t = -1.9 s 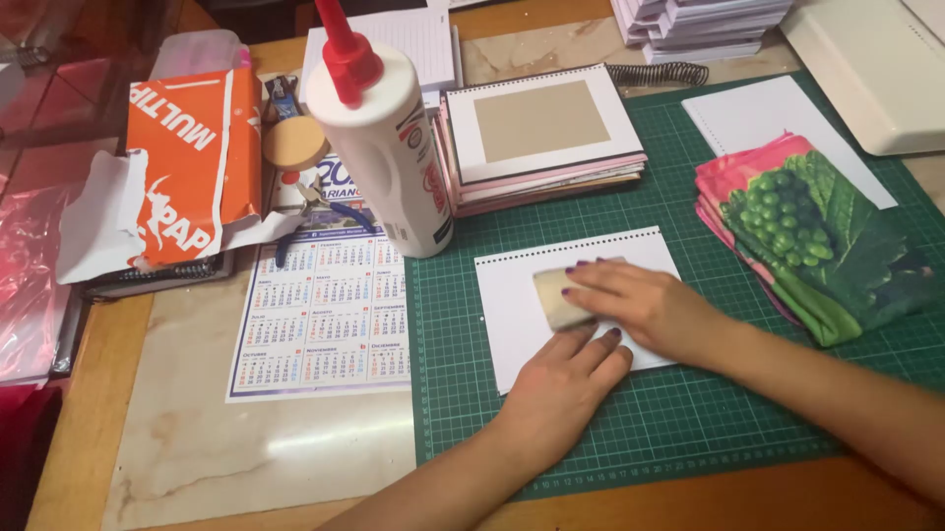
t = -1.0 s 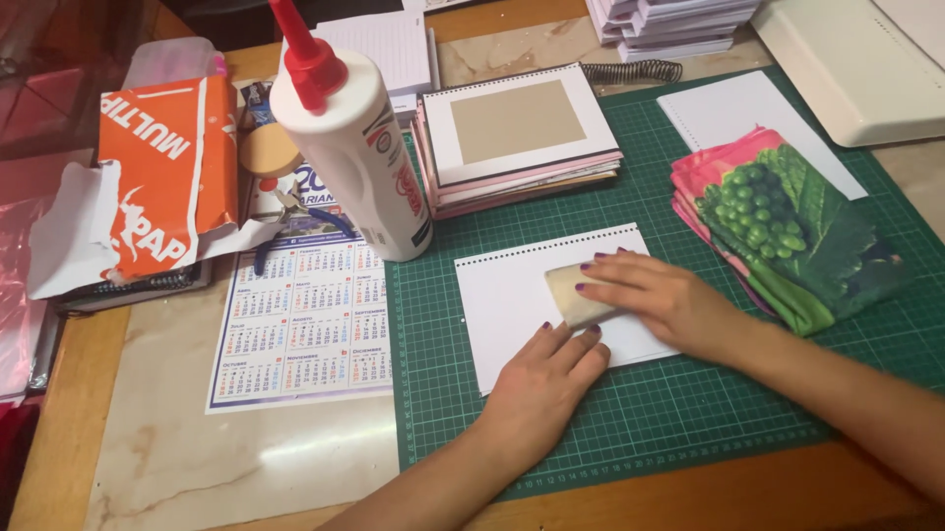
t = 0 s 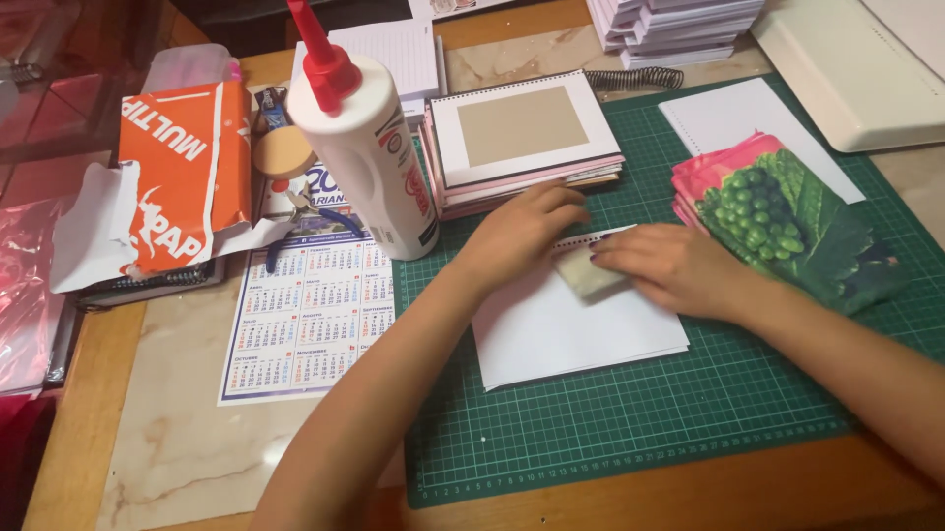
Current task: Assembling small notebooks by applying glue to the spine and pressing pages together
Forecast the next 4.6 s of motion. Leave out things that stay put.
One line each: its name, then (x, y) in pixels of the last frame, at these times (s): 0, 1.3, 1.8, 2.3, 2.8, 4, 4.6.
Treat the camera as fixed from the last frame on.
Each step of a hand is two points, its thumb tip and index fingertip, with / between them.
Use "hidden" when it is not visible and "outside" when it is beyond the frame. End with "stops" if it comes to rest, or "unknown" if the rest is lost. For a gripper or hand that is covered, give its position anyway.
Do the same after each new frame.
beige rectangular smoothing pad: (594, 270) (604, 249) (589, 304) (572, 346) (654, 253) (589, 303) (536, 330)
left hand: (573, 240)/(583, 219) (586, 242)/(610, 235) (594, 245)/(617, 236) (593, 247)/(615, 237) (682, 404)/(689, 334) (709, 455)/(678, 343) (705, 460)/(678, 343)
right hand: (624, 274)/(599, 264) (634, 249)/(611, 236) (623, 301)/(602, 293) (600, 338)/(579, 334) (657, 255)/(642, 243) (597, 310)/(571, 332) (539, 343)/(522, 368)

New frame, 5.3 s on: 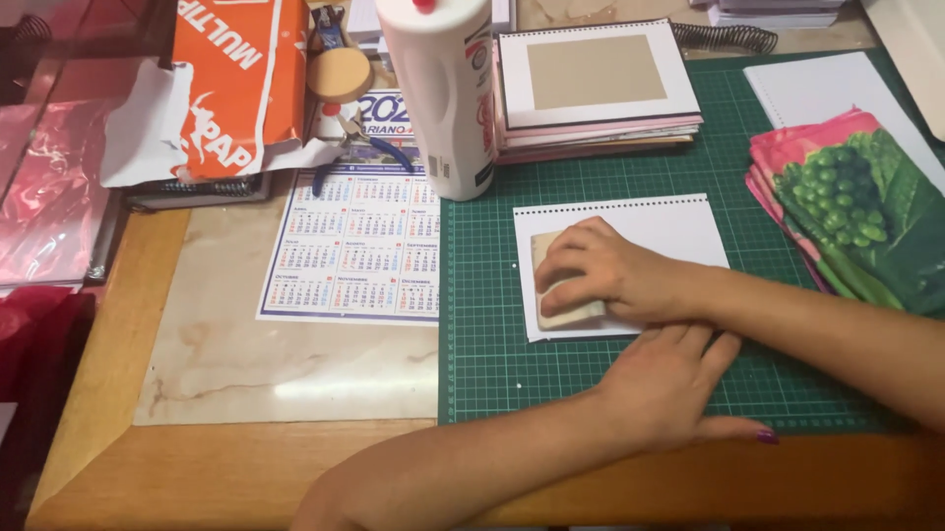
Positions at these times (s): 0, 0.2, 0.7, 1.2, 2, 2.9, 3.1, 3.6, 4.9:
beige rectangular smoothing pad: (567, 279) (621, 241) (563, 261) (599, 261) (609, 266) (553, 257) (553, 257) (598, 274) (552, 284)
right hand: (570, 288)/(547, 315) (632, 264)/(599, 264) (582, 261)/(538, 283) (614, 274)/(577, 278) (606, 292)/(579, 281) (546, 285)/(528, 271) (546, 286)/(529, 273) (603, 295)/(581, 300) (530, 323)/(534, 319)

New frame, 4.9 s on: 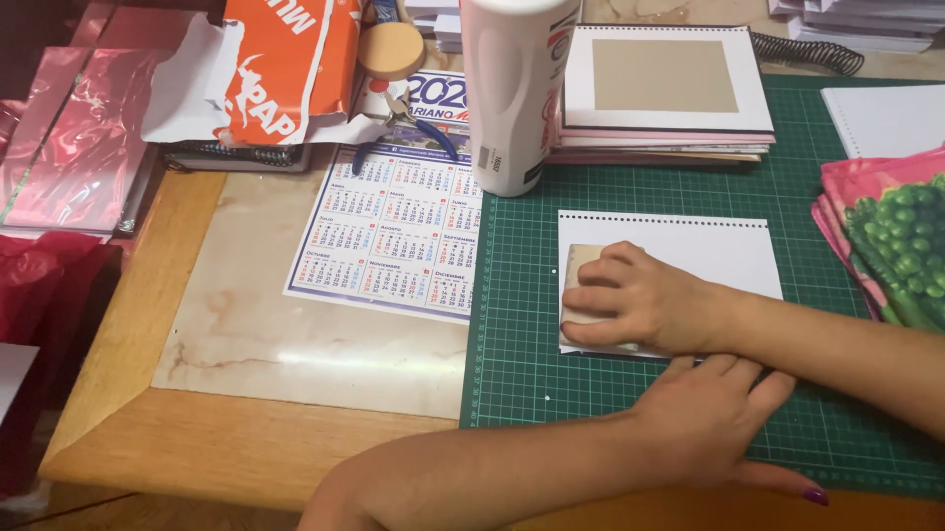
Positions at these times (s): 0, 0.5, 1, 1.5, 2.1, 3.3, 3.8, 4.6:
beige rectangular smoothing pad: (600, 296) (606, 292) (625, 298) (599, 278) (769, 165) (716, 215) (723, 218) (637, 280)
left hand: (812, 498)/(789, 370) (808, 492)/(791, 357) (809, 492)/(793, 355) (810, 491)/(790, 353) (756, 245)/(715, 284) (679, 187)/(680, 233) (723, 300)/(707, 274) (599, 307)/(602, 256)
right hand: (570, 334)/(575, 331) (585, 338)/(582, 332) (611, 334)/(596, 335) (584, 316)/(568, 297) (803, 160)/(843, 108) (728, 224)/(708, 191) (738, 211)/(746, 194) (622, 315)/(618, 269)

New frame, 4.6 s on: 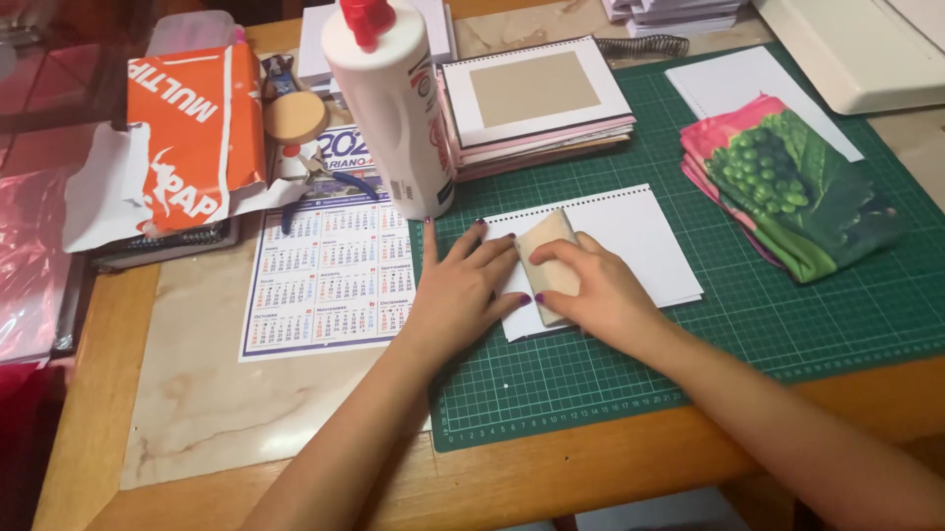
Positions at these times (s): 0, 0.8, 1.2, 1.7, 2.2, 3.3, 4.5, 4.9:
beige rectangular smoothing pad: (551, 265) (638, 230) (623, 255) (634, 220) (684, 218) (628, 195) (653, 259) (666, 287)
left hand: (526, 297)/(517, 253) (525, 300)/(517, 254) (524, 299)/(516, 254) (524, 300)/(514, 253) (526, 300)/(514, 254) (634, 290)/(592, 220) (631, 300)/(591, 210) (629, 303)/(591, 211)
right hand: (547, 300)/(533, 261) (644, 266)/(621, 243) (626, 286)/(607, 264) (638, 256)/(616, 231) (675, 254)/(661, 208) (646, 202)/(627, 187) (672, 269)/(654, 257) (683, 290)/(664, 286)

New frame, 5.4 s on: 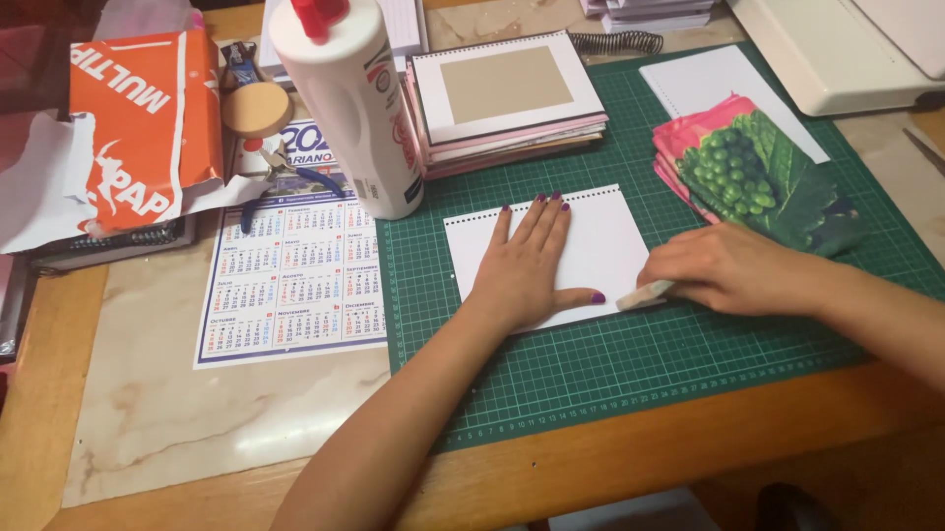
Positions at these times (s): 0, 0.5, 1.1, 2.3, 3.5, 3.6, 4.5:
beige rectangular smoothing pad: (647, 294) (647, 295) (666, 229) (570, 278) (498, 286) (501, 265) (470, 309)
left hand: (603, 297)/(566, 208) (604, 298)/(567, 209) (588, 236)/(561, 188) (758, 330)/(694, 243) (740, 307)/(671, 250) (728, 306)/(661, 233) (708, 312)/(643, 242)
right hand: (666, 291)/(643, 289) (660, 297)/(649, 291) (658, 227)/(652, 177) (593, 273)/(580, 286) (502, 310)/(507, 294) (505, 291)/(513, 278) (469, 321)/(479, 307)

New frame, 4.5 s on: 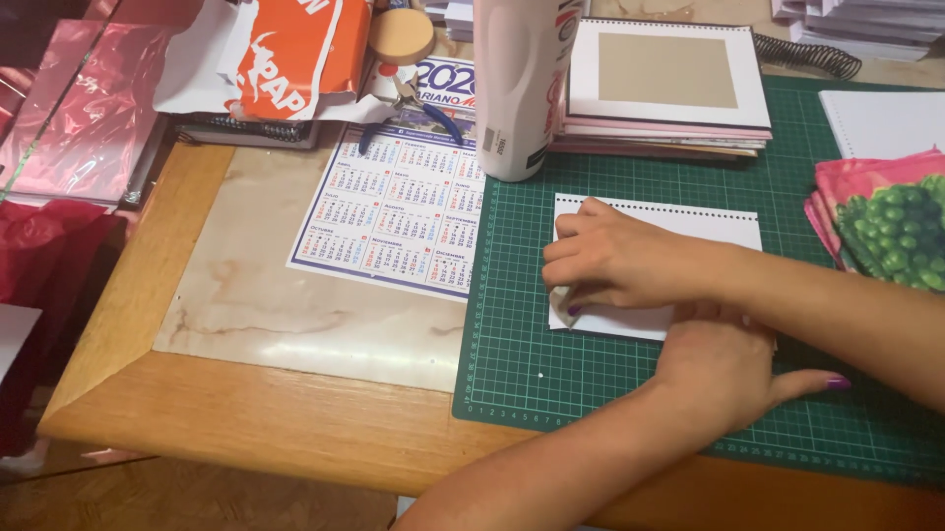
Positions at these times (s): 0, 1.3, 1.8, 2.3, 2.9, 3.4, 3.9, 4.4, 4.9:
beige rectangular smoothing pad: (564, 295) (650, 237) (596, 224) (641, 217) (745, 161) (834, 160) (757, 199) (711, 222) (669, 204)
left hand: (836, 381)/(771, 283) (756, 380)/(723, 283) (768, 389)/(725, 288) (762, 383)/(721, 281) (703, 295)/(706, 271) (562, 164)/(567, 181) (613, 204)/(624, 171) (638, 200)/(638, 206) (641, 210)/(632, 187)
right hand: (560, 307)/(575, 296) (668, 272)/(636, 254) (610, 253)/(583, 243) (668, 248)/(638, 229) (764, 170)/(775, 125) (855, 164)/(872, 122) (783, 191)/(795, 156) (730, 216)/(740, 167) (715, 214)/(722, 169)

